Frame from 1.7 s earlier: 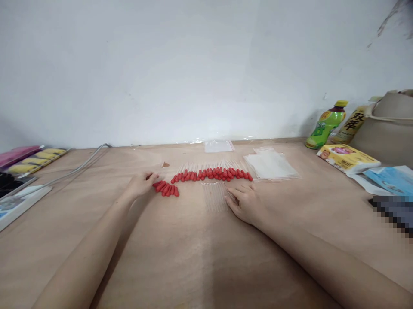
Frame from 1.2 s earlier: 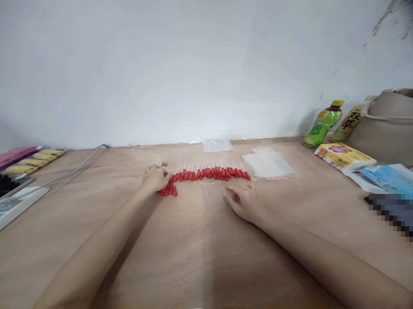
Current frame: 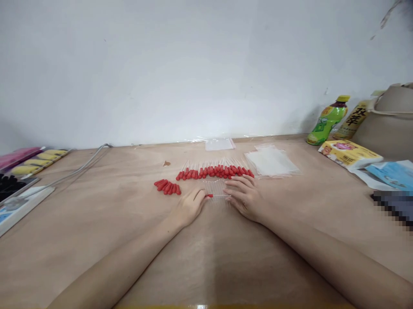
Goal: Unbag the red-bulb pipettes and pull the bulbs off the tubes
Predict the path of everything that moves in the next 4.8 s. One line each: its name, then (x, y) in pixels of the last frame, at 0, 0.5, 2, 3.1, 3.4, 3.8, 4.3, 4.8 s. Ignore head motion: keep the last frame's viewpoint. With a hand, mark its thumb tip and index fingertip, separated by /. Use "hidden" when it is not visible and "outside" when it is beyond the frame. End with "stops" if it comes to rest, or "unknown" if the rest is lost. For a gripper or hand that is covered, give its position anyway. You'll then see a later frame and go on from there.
red-bulb pipette: (213, 196) (214, 199) (214, 206) (160, 175) (159, 177) (160, 180) stops
left hand: (208, 198)/(208, 197) (213, 202)/(216, 196) (211, 208)/(216, 207) (162, 176)/(157, 175) (164, 176)/(159, 179) (160, 174)/(157, 176) (181, 175)/(174, 176) (177, 171)/(173, 170)
right hand: (228, 198)/(223, 192) (224, 202)/(218, 193) (231, 207)/(221, 204) (241, 187)/(234, 183) (235, 189)/(230, 185) (226, 198)/(228, 188) (232, 189)/(231, 184) (237, 185)/(233, 186)

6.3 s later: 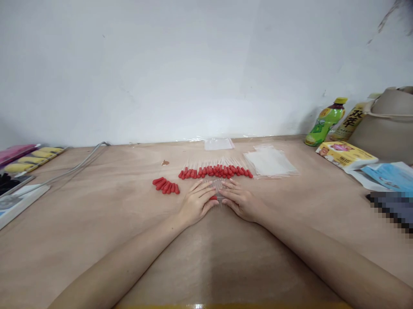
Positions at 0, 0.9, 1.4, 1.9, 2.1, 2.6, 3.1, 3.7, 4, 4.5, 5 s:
red-bulb pipette: (217, 197) (218, 203) (217, 202) (217, 205) (217, 206) (216, 206) (179, 166) (162, 171) (160, 177) stops
left hand: (217, 202)/(219, 192) (215, 203)/(217, 202) (214, 204)/(217, 202) (216, 206)/(222, 202) (215, 206)/(220, 205) (212, 207)/(214, 208) (177, 171)/(179, 167) (161, 176)/(155, 174) (165, 180)/(158, 180) (174, 173)/(171, 174) (188, 168)/(182, 173)
right hand: (224, 201)/(217, 193) (226, 205)/(220, 201) (225, 206)/(220, 201) (225, 208)/(218, 204) (226, 209)/(219, 204) (236, 208)/(223, 205) (240, 188)/(234, 182) (234, 193)/(233, 193) (232, 194)/(231, 197) (230, 193)/(227, 191) (231, 190)/(228, 188)

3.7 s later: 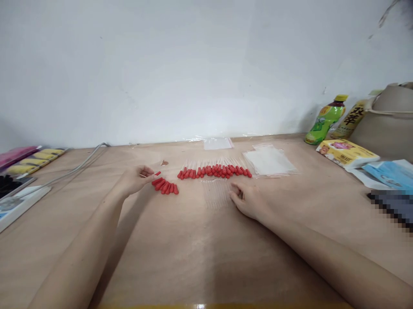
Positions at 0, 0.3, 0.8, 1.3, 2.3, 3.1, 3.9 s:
red-bulb pipette: (181, 173) (181, 173) (181, 173) (181, 171) (213, 197) (215, 200) (214, 204)
left hand: (160, 177)/(154, 174) (164, 180)/(157, 180) (172, 173)/(170, 174) (187, 168)/(181, 173) (208, 204)/(208, 194) (214, 204)/(218, 199) (214, 206)/(216, 203)
right hand: (233, 192)/(232, 192) (231, 194)/(230, 197) (229, 192)/(226, 190) (230, 190)/(227, 187) (225, 200)/(221, 196) (222, 204)/(215, 199) (224, 206)/(217, 203)

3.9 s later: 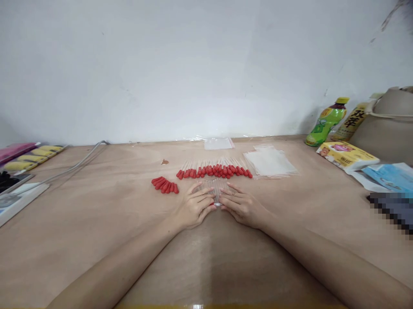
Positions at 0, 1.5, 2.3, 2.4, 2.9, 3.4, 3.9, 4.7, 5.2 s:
red-bulb pipette: (215, 204) (161, 169) (158, 177) stops
red-bulb pipette: (180, 172) (180, 172) (180, 172) (180, 172) (179, 171) (177, 157) (209, 192) (217, 198) (217, 199)
left hand: (215, 206)/(217, 204) (160, 175)/(157, 171) (164, 174)/(161, 170) (166, 174)/(163, 171) (181, 170)/(175, 174) (178, 161)/(175, 166) (204, 195)/(206, 192) (216, 202)/(218, 195) (216, 203)/(219, 196)
right hand: (224, 206)/(218, 203) (238, 190)/(232, 188) (226, 201)/(228, 190) (226, 201)/(228, 189) (228, 199)/(228, 183) (229, 195)/(230, 181) (240, 184)/(235, 175) (226, 199)/(223, 196) (224, 203)/(218, 196)

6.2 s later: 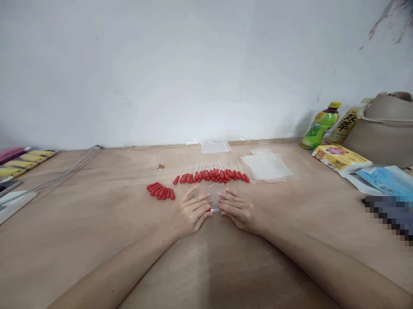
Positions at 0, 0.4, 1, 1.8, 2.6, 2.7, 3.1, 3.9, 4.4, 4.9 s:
red-bulb pipette: (212, 210) (202, 206) (153, 168) (153, 183) (153, 183) (153, 183) (153, 183) hidden hidden hidden
red-bulb pipette: hidden hidden hidden hidden (172, 178) (163, 171) (171, 170) (166, 179) (168, 184) (168, 184)
left hand: (211, 212)/(214, 210) (202, 207)/(205, 205) (153, 173)/(148, 166) (158, 185)/(153, 183) (177, 175)/(172, 178) (167, 168)/(162, 170) (169, 166)/(161, 167) (171, 179)/(164, 177) (169, 174)/(162, 174) (161, 180)/(150, 184)
right hand: (225, 213)/(216, 209) (236, 201)/(226, 195) (239, 193)/(233, 189) (231, 196)/(229, 194) stops

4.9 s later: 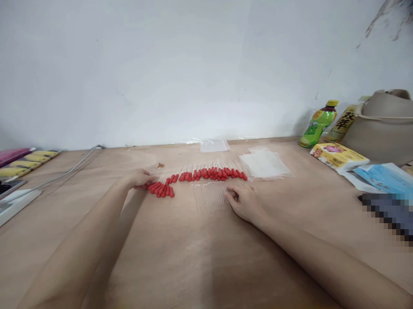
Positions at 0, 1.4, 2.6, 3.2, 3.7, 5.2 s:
red-bulb pipette: (150, 183) (190, 199) (209, 212) (207, 214) (195, 206) (150, 182)
left hand: (161, 178)/(151, 182) (188, 197)/(189, 197) (207, 212)/(210, 208) (205, 216)/(207, 214) (194, 207)/(197, 205) (153, 176)/(151, 183)
right hand: (228, 194)/(226, 191) (230, 190)/(228, 187) (216, 211)/(212, 210) (219, 216)/(212, 213) (229, 205)/(221, 198) (220, 198)/(222, 187)

